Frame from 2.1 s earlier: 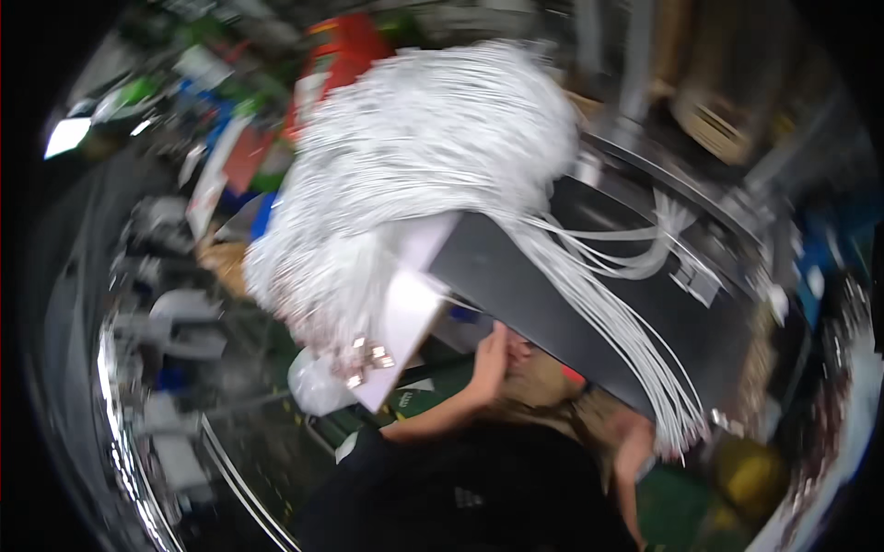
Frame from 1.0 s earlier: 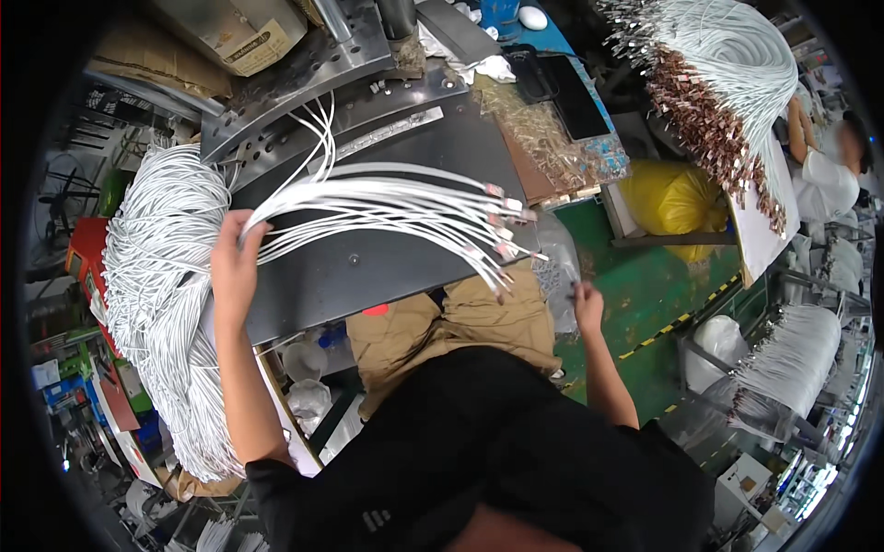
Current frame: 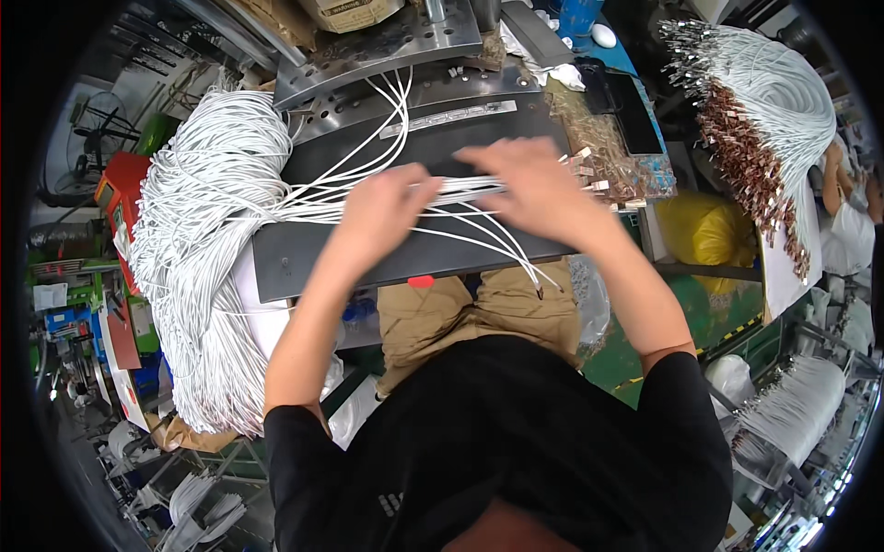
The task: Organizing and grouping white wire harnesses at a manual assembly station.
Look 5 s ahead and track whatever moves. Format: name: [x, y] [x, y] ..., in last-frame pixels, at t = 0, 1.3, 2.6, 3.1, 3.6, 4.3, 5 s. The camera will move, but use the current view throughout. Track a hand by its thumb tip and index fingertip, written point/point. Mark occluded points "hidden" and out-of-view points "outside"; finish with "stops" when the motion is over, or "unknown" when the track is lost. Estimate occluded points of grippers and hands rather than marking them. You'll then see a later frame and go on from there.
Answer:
bundle of white cables with copper-colored plugs: [449, 193] [456, 217] stops
metal jig bar: [449, 117] [449, 117] [451, 127] [463, 123] [462, 139] [471, 137] [477, 154]
set of four white cables: [389, 131] [389, 131] [389, 131] [389, 131] [389, 131] [389, 131] [383, 93]
set of four white cables: hidden [438, 197] [445, 197] [448, 199] [454, 207] [460, 206] [475, 217]
left hand: [414, 177]/[407, 186] [451, 141]/[454, 142] [472, 160]/[473, 174] [460, 159]/[457, 173] [469, 153]/[457, 167] [441, 162]/[446, 176] [405, 87]/[421, 100]
right hand: [517, 166]/[505, 147] [484, 128]/[472, 106] [476, 142]/[470, 131] [482, 142]/[486, 131] [481, 164]/[486, 142] [493, 160]/[494, 142] [440, 11]/outside

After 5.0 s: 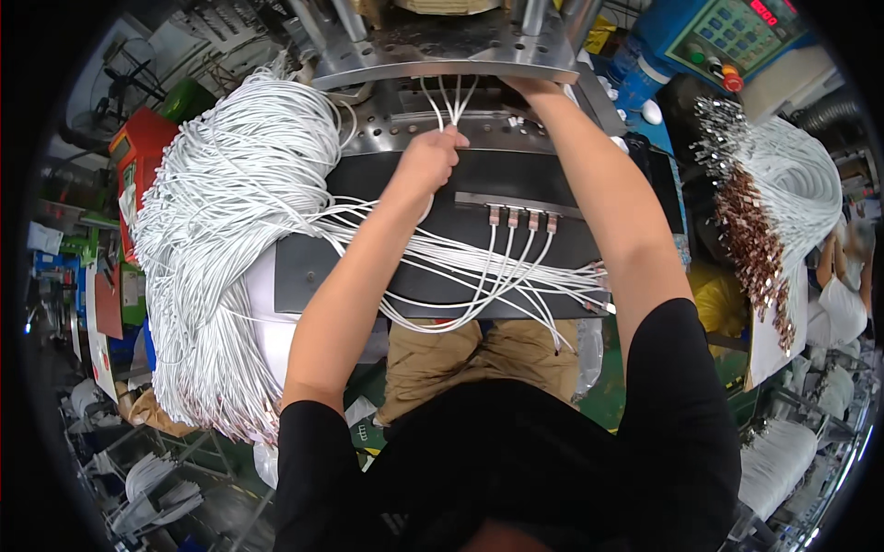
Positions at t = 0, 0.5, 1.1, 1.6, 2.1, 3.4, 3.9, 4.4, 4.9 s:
metal jig bar: [515, 204] [515, 204] [492, 187] hidden hidden hidden hidden hidden hidden
metal jig bar: hidden [444, 117] [502, 154] stops
white plastic molding runner: hidden [462, 113] [504, 171] stops
set of four white cables: [445, 131] [196, 230] hidden hidden hidden hidden hidden hidden hidden
set of four white cables: [504, 269] [504, 269] [495, 233] [449, 151] [452, 162] [436, 167] stops
left hand: [461, 127]/[472, 142] [173, 166]/[173, 187] [515, 269]/[508, 263] [484, 116]/[468, 126] [432, 98]/[431, 70] [359, 320]/[377, 330] [363, 315]/[381, 321] [369, 309]/[389, 318] [487, 304]/[479, 262]
right hand: [498, 51]/[504, 37] [485, 88]/[491, 73] [552, 200]/[547, 186] [494, 38]/[492, 32] [448, 99]/[456, 72] [587, 328]/[583, 336] [587, 318]/[586, 320] [584, 315]/[580, 320] [633, 273]/[614, 276]

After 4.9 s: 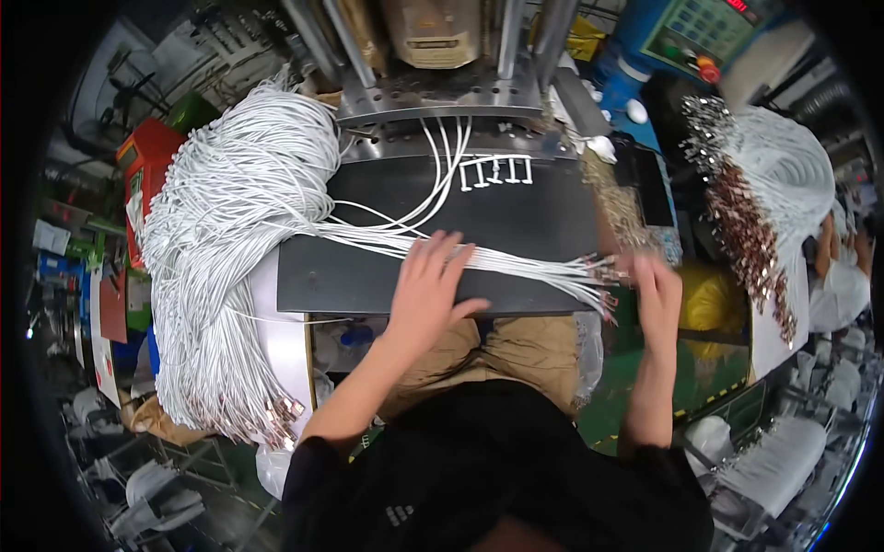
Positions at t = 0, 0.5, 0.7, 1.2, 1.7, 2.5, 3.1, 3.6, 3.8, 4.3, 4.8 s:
bundle of white cables with copper-colored plugs: [477, 259] [470, 232] [481, 224] [500, 216] [495, 230] [506, 254] stops
metal jig bar: [497, 155] [497, 155] [497, 155] [497, 155] hidden hidden [481, 163] [496, 166] [501, 159] [501, 159] [501, 167]
white plastic molding runner: [496, 170] [620, 308] hidden hidden hidden hidden hidden hidden hidden hidden hidden
set of four white cables: hidden hidden hidden hidden hidden [445, 266] [478, 235] stops
left hand: [482, 299]/[473, 257] [358, 229]/[366, 216] [368, 203]/[368, 197] [486, 217]/[482, 214] [471, 241]/[462, 251] [477, 217]/[491, 215] [488, 184]/[494, 188] [506, 201]/[506, 207] [504, 194]/[506, 200] [503, 195]/[507, 203] [501, 199]/[504, 209]
right hand: [624, 264]/[606, 268] [637, 286]/[622, 302] [608, 354]/[606, 361] [532, 223]/[524, 205] [577, 197]/[562, 185] [528, 200]/[524, 183] [518, 188]/[514, 164] [520, 175]/[511, 176] [523, 179]/[516, 171] [519, 184]/[515, 173] [516, 191]/[513, 179]

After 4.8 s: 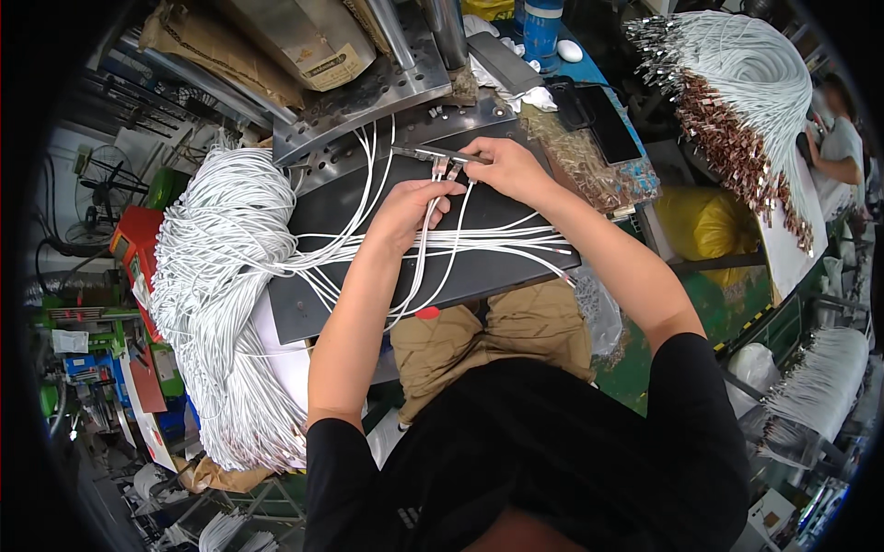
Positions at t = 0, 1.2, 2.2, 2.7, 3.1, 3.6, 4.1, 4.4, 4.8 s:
metal jig bar: hidden hidden hidden hidden hidden [401, 119] [431, 147] stops
metal jig bar: [442, 153] [448, 161] [451, 157] [439, 186] [439, 186] [439, 186] [419, 178] hidden hidden
white plastic molding runner: hidden hidden hidden hidden hidden [394, 136] [425, 163] stops
set of four white cables: [373, 177] [373, 177] [373, 177] [373, 177] [370, 165] [207, 289] hidden hidden hidden
set of four white cables: [437, 228] [451, 232] [439, 230] [455, 248] [455, 248] [455, 248] [435, 222] [379, 153] [392, 161]
left hand: [452, 183]/[460, 192] [437, 180]/[446, 188] [425, 182]/[436, 195] [370, 148]/[374, 159] [391, 159]/[400, 169] [199, 252]/[210, 277] [465, 249]/[458, 237] [416, 181]/[405, 194] [390, 117]/[390, 128]
right hand: [468, 170]/[465, 160] [469, 182]/[474, 167] [471, 178]/[479, 166] [447, 139]/[454, 124] [386, 52]/[395, 49] [419, 110]/[422, 95] [478, 164]/[473, 154] [397, 69]/[399, 66] [396, 60]/[396, 55]

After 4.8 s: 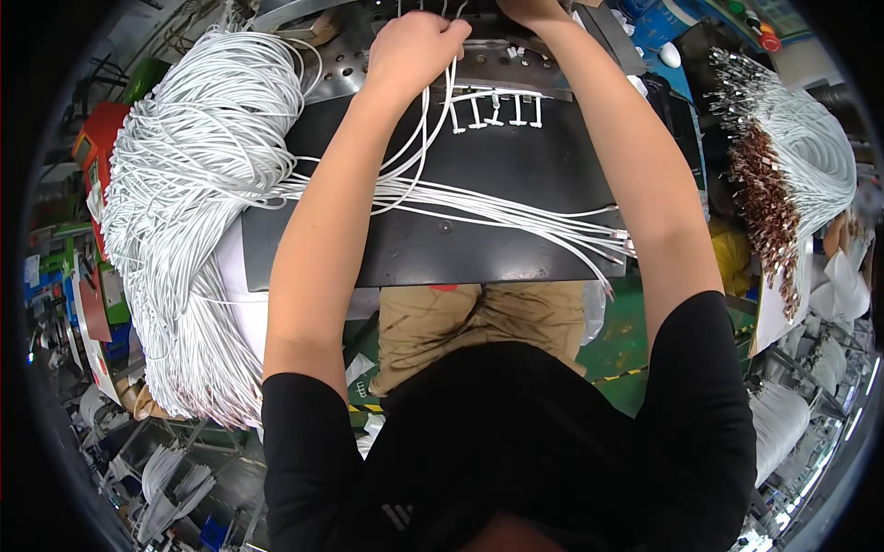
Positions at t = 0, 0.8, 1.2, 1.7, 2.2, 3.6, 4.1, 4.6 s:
bundle of white cables with copper-colored plugs: [463, 203] [463, 203] [463, 203] [463, 203] [463, 203] [468, 177] [493, 206] [493, 206]
set of four white cables: hidden hidden hidden hidden hidden hidden [496, 125] [483, 219]
left hand: [453, 38]/[444, 50] [413, 41]/[406, 16] [351, 283]/[370, 295] [349, 282]/[365, 286] [354, 279]/[371, 284] [462, 173]/[449, 163] [466, 150]/[446, 150] [498, 207]/[506, 221]
right hand: outside [484, 30]/[495, 8] [588, 287]/[585, 288] [569, 278]/[560, 285] [535, 283]/[527, 288] [514, 177]/[515, 155] [567, 154]/[561, 142] [518, 144]/[505, 131]

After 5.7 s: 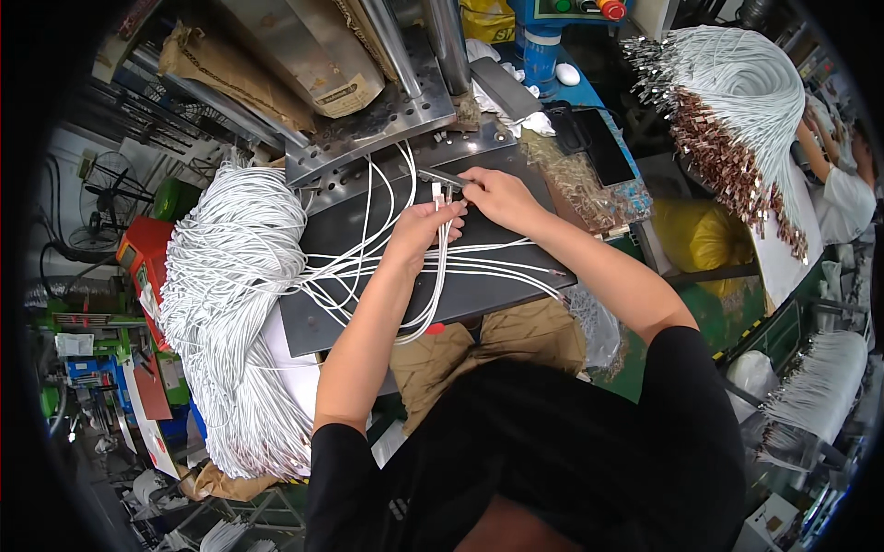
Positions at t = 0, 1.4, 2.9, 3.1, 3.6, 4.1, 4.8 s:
metal jig bar: [445, 178] [451, 191] [443, 200] [443, 200] [443, 200] [443, 200] [372, 139]
metal jig bar: hidden hidden hidden hidden hidden [408, 137] [430, 157]
white plastic molding runner: hidden hidden hidden hidden hidden [398, 156] [442, 175]
set of four white cables: [391, 193] [391, 193] [382, 178] [378, 177] [372, 182] [225, 332] hidden
set of four white cables: [442, 255] [450, 251] [460, 256] [460, 256] [460, 256] [460, 256] [399, 194]
left hand: [458, 205]/[462, 212] [456, 216]/[454, 227] [388, 159]/[395, 167] [387, 171]/[402, 176] [382, 170]/[395, 173] [205, 290]/[217, 312] [436, 227]/[421, 242]
right hand: [469, 186]/[463, 178] [468, 213]/[471, 193] [473, 165]/[476, 162] [439, 127]/[438, 115] [404, 73]/[410, 60] [425, 128]/[421, 111] [420, 116]/[418, 105]

